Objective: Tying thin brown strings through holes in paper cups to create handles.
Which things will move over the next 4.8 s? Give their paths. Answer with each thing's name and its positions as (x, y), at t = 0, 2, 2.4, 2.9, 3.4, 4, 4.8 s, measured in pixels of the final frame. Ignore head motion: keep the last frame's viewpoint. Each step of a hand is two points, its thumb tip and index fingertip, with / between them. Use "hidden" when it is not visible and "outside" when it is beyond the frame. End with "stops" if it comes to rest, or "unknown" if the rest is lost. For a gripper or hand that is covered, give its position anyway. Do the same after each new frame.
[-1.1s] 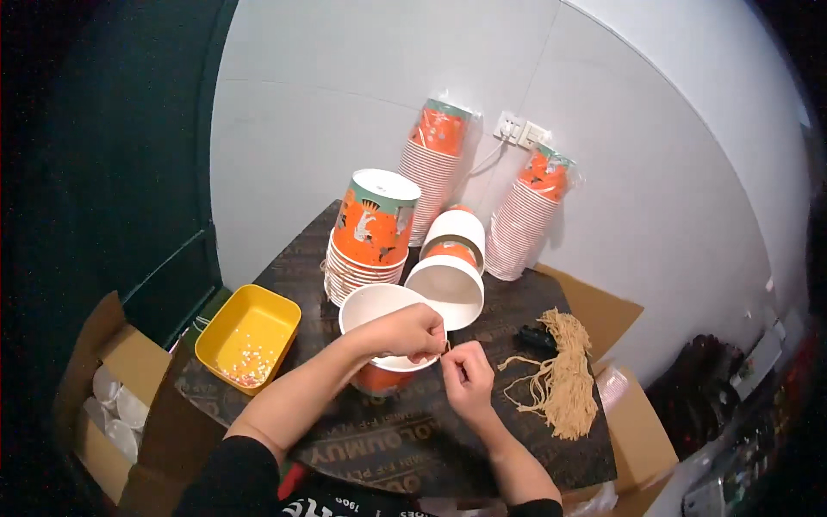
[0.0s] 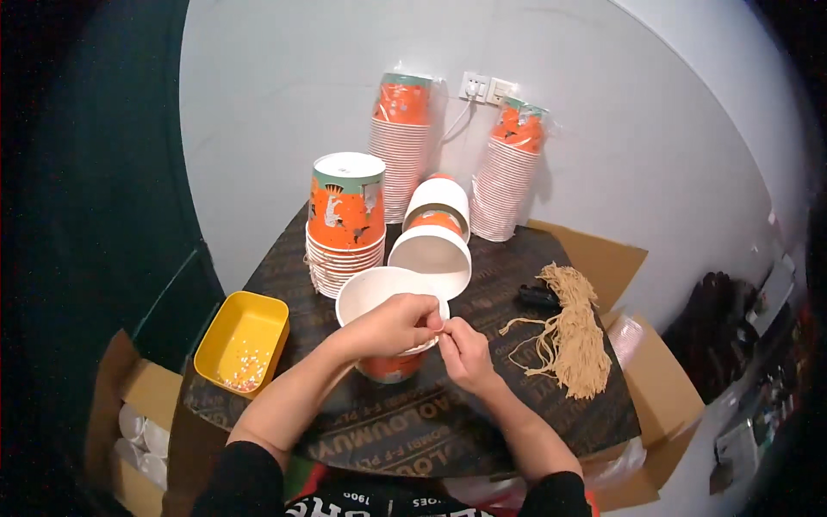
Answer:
left hand: (433, 334)/(429, 331) (418, 306)/(412, 311) (419, 324)/(417, 322) (419, 335)/(416, 331) (427, 338)/(423, 336) stops

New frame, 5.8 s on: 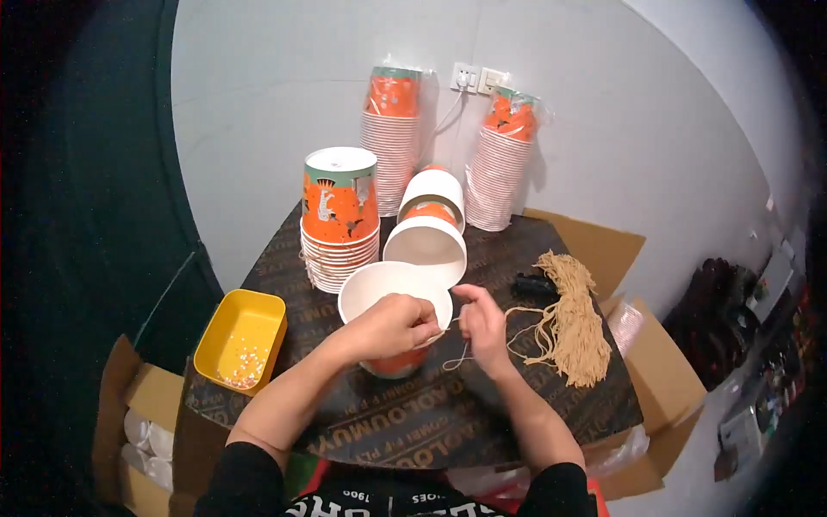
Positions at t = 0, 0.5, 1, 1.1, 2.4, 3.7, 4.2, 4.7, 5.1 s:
orange printed paper cup: (394, 318) (423, 349) (399, 327) (389, 322) (374, 302) stops
thin brown string: (455, 331) (499, 340) (454, 294) (453, 294) (428, 296) (427, 295) (430, 300) stops
left hand: (432, 328)/(426, 331) (395, 270)/(399, 281) (428, 301)/(396, 305) (427, 298)/(400, 304) (356, 366)/(350, 366) (341, 404)/(338, 408) (346, 407)/(343, 411) (353, 417)/(348, 420) (354, 420)/(348, 423)
right hand: (466, 302)/(455, 300) (470, 311)/(470, 327) (473, 294)/(469, 308) (472, 296)/(469, 309) (452, 316)/(437, 305) (428, 332)/(429, 330) (427, 338)/(427, 337) (423, 343)/(425, 343) (421, 344)/(424, 343)

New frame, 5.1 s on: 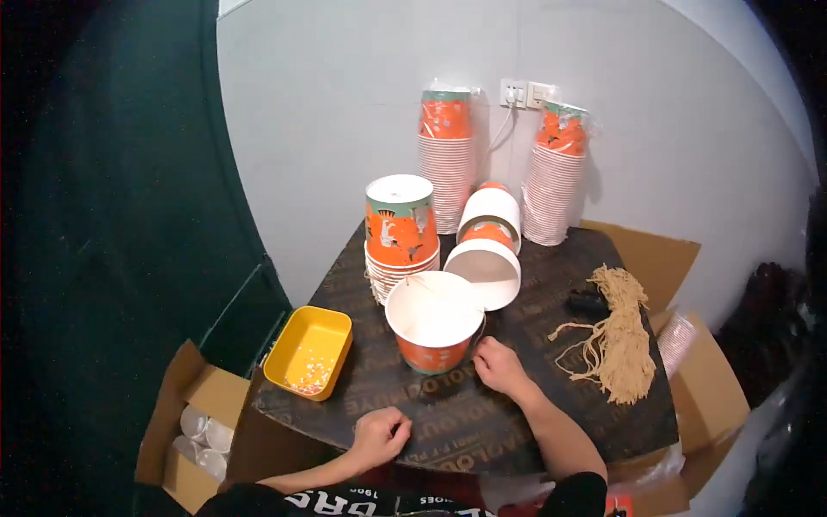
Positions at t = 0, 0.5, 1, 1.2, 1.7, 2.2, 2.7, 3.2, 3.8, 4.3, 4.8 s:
orange printed paper cup: (434, 322) (434, 322) (434, 322) (434, 322) (434, 322) (434, 322) (434, 322) (429, 329) (418, 361) stops
thin brown string: (483, 319) (484, 317) (487, 318) (482, 322) (490, 329) (479, 334) (477, 339) (496, 330) (471, 349) stops
left hand: (408, 424)/(402, 427) (407, 419)/(401, 422) (411, 410)/(407, 412) (436, 396)/(431, 384) (464, 384)/(464, 396) (458, 388)/(446, 388) (458, 377)/(446, 377) (422, 357)/(425, 353) (417, 403)/(420, 397) (421, 378)/(426, 377) (438, 386)/(443, 380)
right hand: (476, 358)/(479, 356) (490, 339)/(491, 339) (481, 339)/(481, 345) (483, 340)/(482, 348) (492, 341)/(489, 347) (464, 382)/(460, 370) (469, 384)/(470, 379) (533, 321)/(529, 324) (469, 399)/(473, 398) (464, 394)/(469, 393) (462, 390)/(468, 390)

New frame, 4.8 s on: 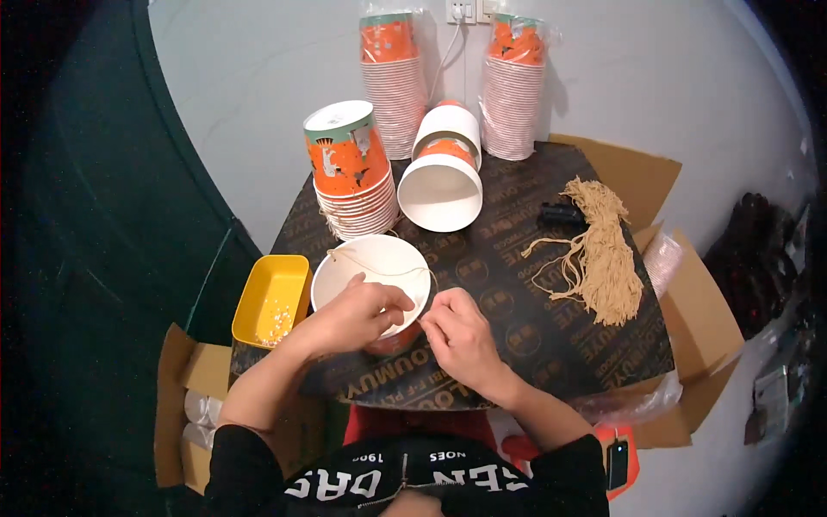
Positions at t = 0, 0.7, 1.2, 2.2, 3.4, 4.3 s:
thin brown string: (426, 270) (428, 271) (428, 277) (430, 291) (425, 312) (429, 310)
left hand: (399, 319)/(406, 312) (409, 318)/(411, 317) (396, 311)/(392, 312) (405, 298)/(408, 293) (418, 317)/(416, 315) (426, 321)/(421, 318)
right hand: (427, 321)/(433, 320) (423, 322)/(428, 318) (430, 327)/(437, 325) (448, 316)/(444, 308) (430, 303)/(422, 292) (437, 319)/(436, 311)

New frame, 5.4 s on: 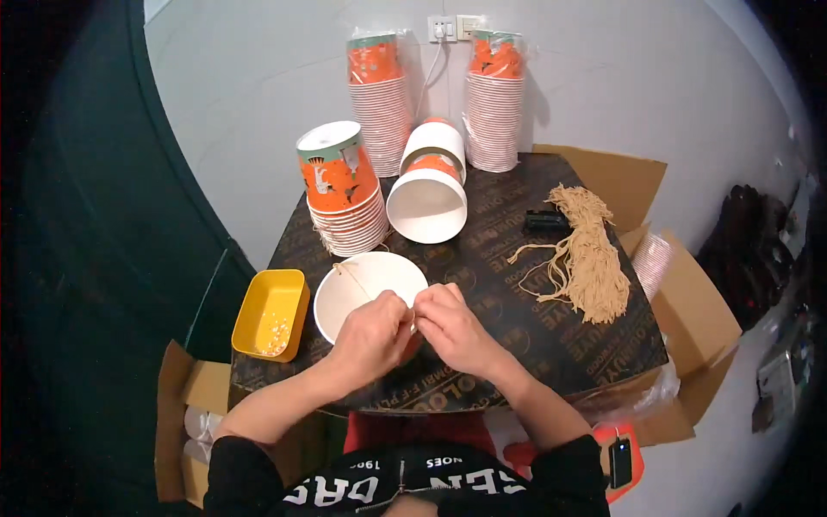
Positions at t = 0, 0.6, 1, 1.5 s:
right hand: (422, 323)/(419, 317) (431, 332)/(435, 331) (439, 327)/(434, 321) (419, 339)/(424, 334)

